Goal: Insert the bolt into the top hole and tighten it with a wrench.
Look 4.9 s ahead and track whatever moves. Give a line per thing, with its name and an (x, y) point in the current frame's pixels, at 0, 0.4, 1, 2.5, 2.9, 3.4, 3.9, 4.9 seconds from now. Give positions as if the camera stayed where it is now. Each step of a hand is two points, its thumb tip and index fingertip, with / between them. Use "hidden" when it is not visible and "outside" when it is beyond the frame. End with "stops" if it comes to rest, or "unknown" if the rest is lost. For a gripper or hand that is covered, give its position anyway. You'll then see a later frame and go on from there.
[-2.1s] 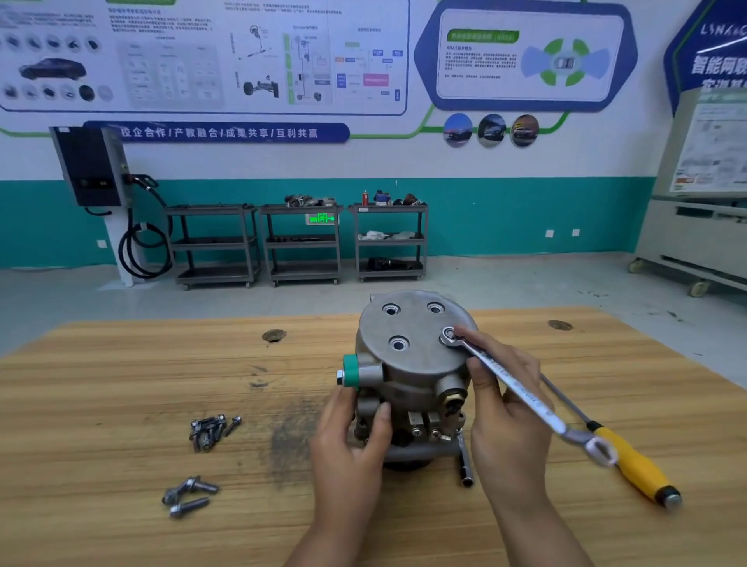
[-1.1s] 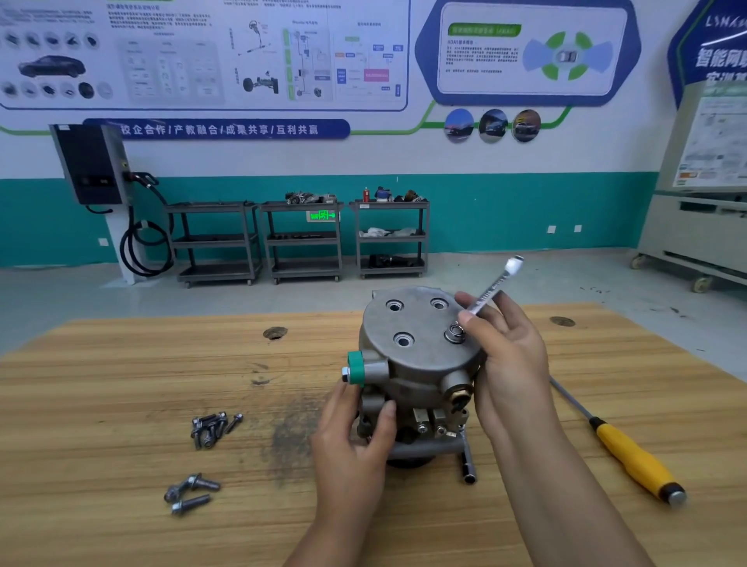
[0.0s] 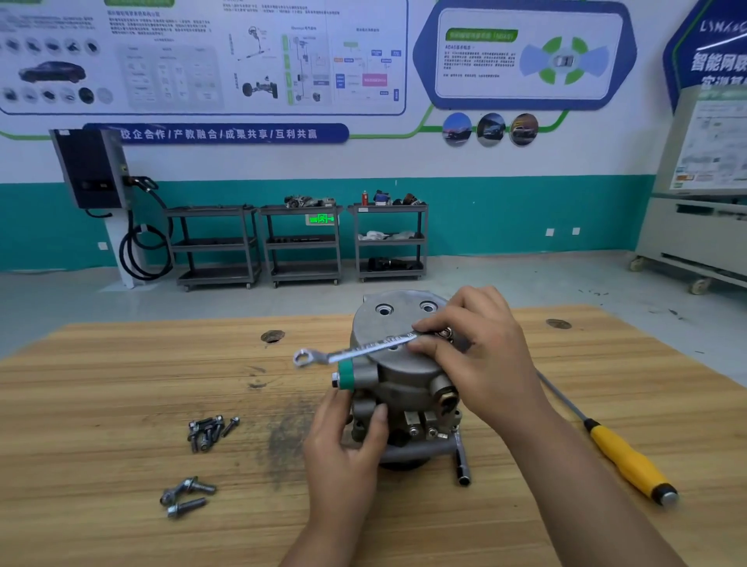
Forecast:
silver ring wrench: (376, 346) (447, 290) (494, 398) (465, 401) (405, 386) (394, 380) (396, 379) (465, 348)
left hand: (382, 404)/(374, 384) (384, 403)/(368, 373) (382, 407)/(375, 379) (383, 404)/(378, 390) (376, 405)/(377, 382) (373, 413)/(373, 404) (375, 414)/(376, 397) (380, 407)/(373, 387)
right hand: (408, 333)/(415, 327) (428, 306)/(435, 287) (450, 355)/(448, 336) (442, 384)/(447, 339) (421, 357)/(409, 327) (403, 360)/(397, 349) (414, 343)/(405, 336) (468, 314)/(460, 302)

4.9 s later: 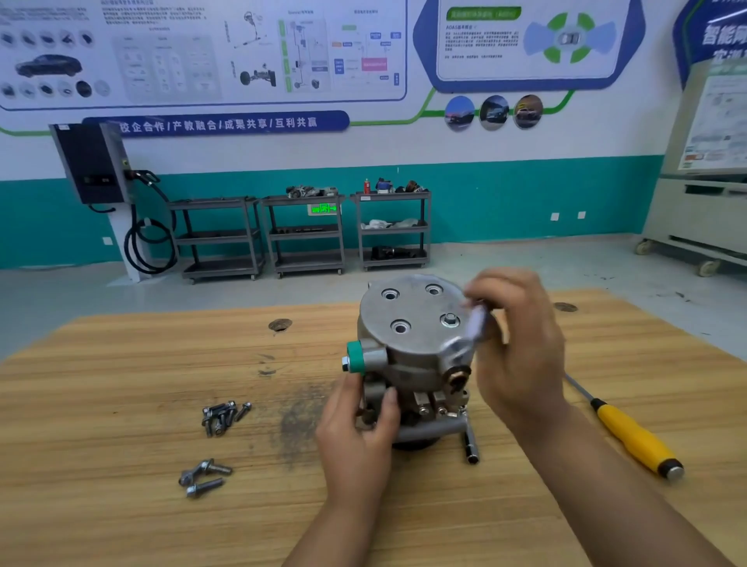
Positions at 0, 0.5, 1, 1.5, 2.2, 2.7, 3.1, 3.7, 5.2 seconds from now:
silver ring wrench: (473, 327) (510, 394) (496, 406) (493, 407) (492, 405) (491, 406) (490, 404) (505, 404) (497, 340)
silver hex flange bolt: (205, 486) (205, 486) (206, 489) (207, 492) (368, 320) (381, 320) (391, 325) (398, 323) (409, 327)
left hand: (389, 388)/(381, 370) (385, 388)/(364, 357) (269, 433)/(257, 407) (207, 486)/(197, 478) (364, 321)/(363, 295) (382, 324)/(385, 297) (393, 331)/(402, 297) (439, 413)/(342, 324) (436, 424)/(367, 353)
right hand: (476, 294)/(467, 282) (490, 366)/(467, 357) (462, 386)/(453, 362) (462, 390)/(452, 367) (463, 391)/(451, 367) (462, 391)/(450, 369) (464, 387)/(447, 370) (503, 378)/(487, 377) (474, 307)/(440, 322)

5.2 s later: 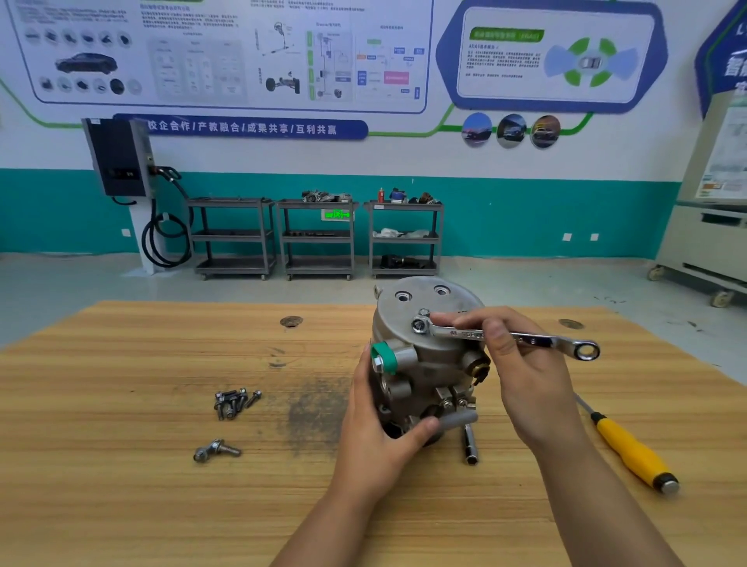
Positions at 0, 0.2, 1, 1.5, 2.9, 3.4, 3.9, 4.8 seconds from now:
silver ring wrench: (502, 338) (511, 317) (505, 331) (473, 370) (465, 284) (492, 306) (514, 342) (359, 315)
silver hex flange bolt: (421, 321) (423, 321) (421, 321) (420, 321) (442, 317) (424, 318) (434, 318) (432, 318)
right hand: (483, 307)/(450, 319) (503, 282)/(467, 302) (489, 300)/(462, 308) (437, 355)/(424, 325) (456, 278)/(465, 289) (455, 297)/(499, 295) (575, 344)/(557, 337) (370, 307)/(380, 303)

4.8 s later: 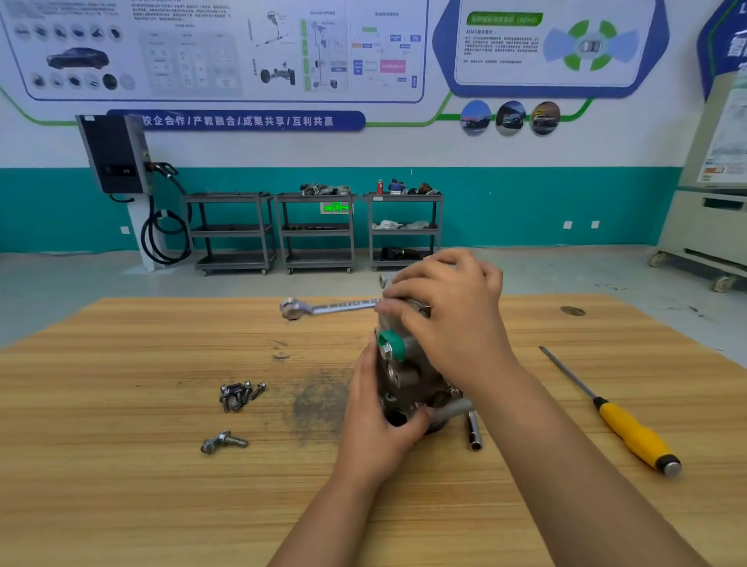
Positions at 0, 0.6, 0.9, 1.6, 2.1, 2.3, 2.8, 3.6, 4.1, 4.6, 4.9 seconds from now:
silver ring wrench: (362, 305) (483, 282) (513, 323) (359, 316) (467, 276) (489, 287) (495, 356) (399, 262) (507, 305) (445, 365) (366, 340)
right hand: (373, 296)/(382, 292) (441, 276)/(468, 275) (462, 301)/(479, 274) (389, 303)/(391, 295) (424, 281)/(452, 272) (446, 289)/(480, 273) (473, 350)/(480, 326) (406, 261)/(415, 265) (457, 289)/(491, 281) (436, 342)/(427, 311) (394, 317)/(389, 303)

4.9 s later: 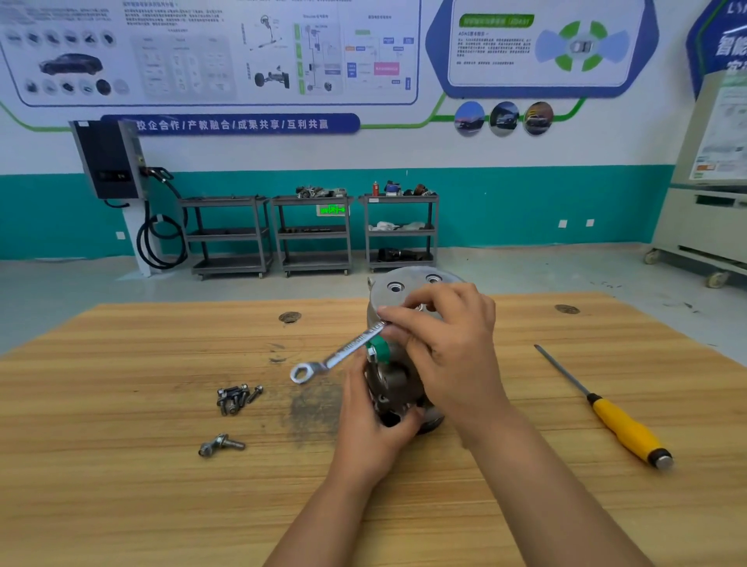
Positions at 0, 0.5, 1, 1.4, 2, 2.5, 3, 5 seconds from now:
silver ring wrench: (360, 341) (417, 264) (500, 318) (409, 362) (447, 275) (491, 341) (351, 333) (342, 330)
right hand: (387, 318)/(382, 305) (417, 265)/(423, 274) (443, 297)/(477, 274) (421, 328)/(411, 301) (419, 276)/(445, 273) (434, 316)/(436, 301) (383, 312)/(397, 312) (296, 332)/(321, 326)

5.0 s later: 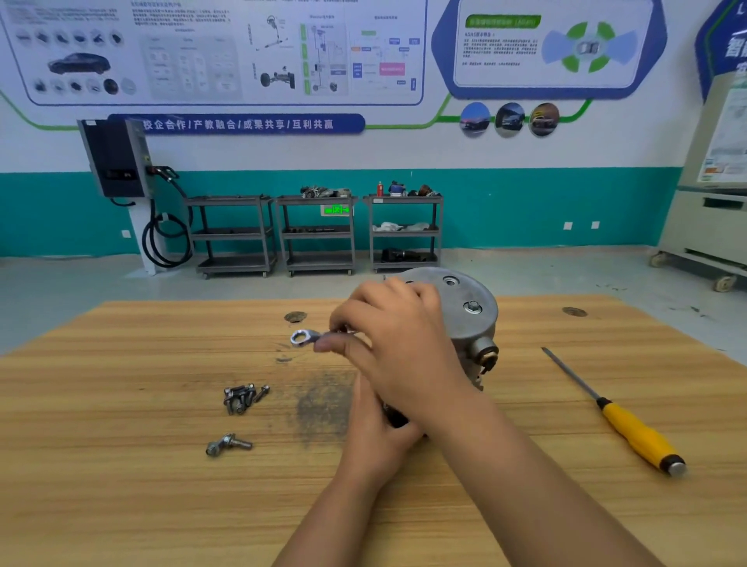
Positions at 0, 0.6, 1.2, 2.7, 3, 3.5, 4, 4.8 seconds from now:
silver ring wrench: (354, 331) (457, 279) (479, 363) (481, 362) (440, 366) (453, 368) (480, 370) (511, 350)
gray metal compressor: (435, 352) (437, 351) (436, 352) (436, 351) (426, 351) (433, 349) (439, 352) (450, 355)
silver hex flange bolt: hidden (434, 313) (433, 311) (435, 311) (413, 311) (421, 309) (435, 315) (456, 313)
left hand: (433, 412)/(377, 351) (432, 405)/(387, 344) (432, 407)/(386, 346) (436, 409)/(387, 347) (435, 383)/(389, 349) (440, 402)/(400, 342) (455, 393)/(410, 345) (464, 395)/(417, 341)
right hand: (308, 332)/(333, 326) (439, 262)/(459, 275) (455, 344)/(450, 334) (457, 346)/(452, 328) (423, 343)/(405, 334) (445, 345)/(417, 340) (472, 344)/(446, 346) (515, 334)/(468, 333)

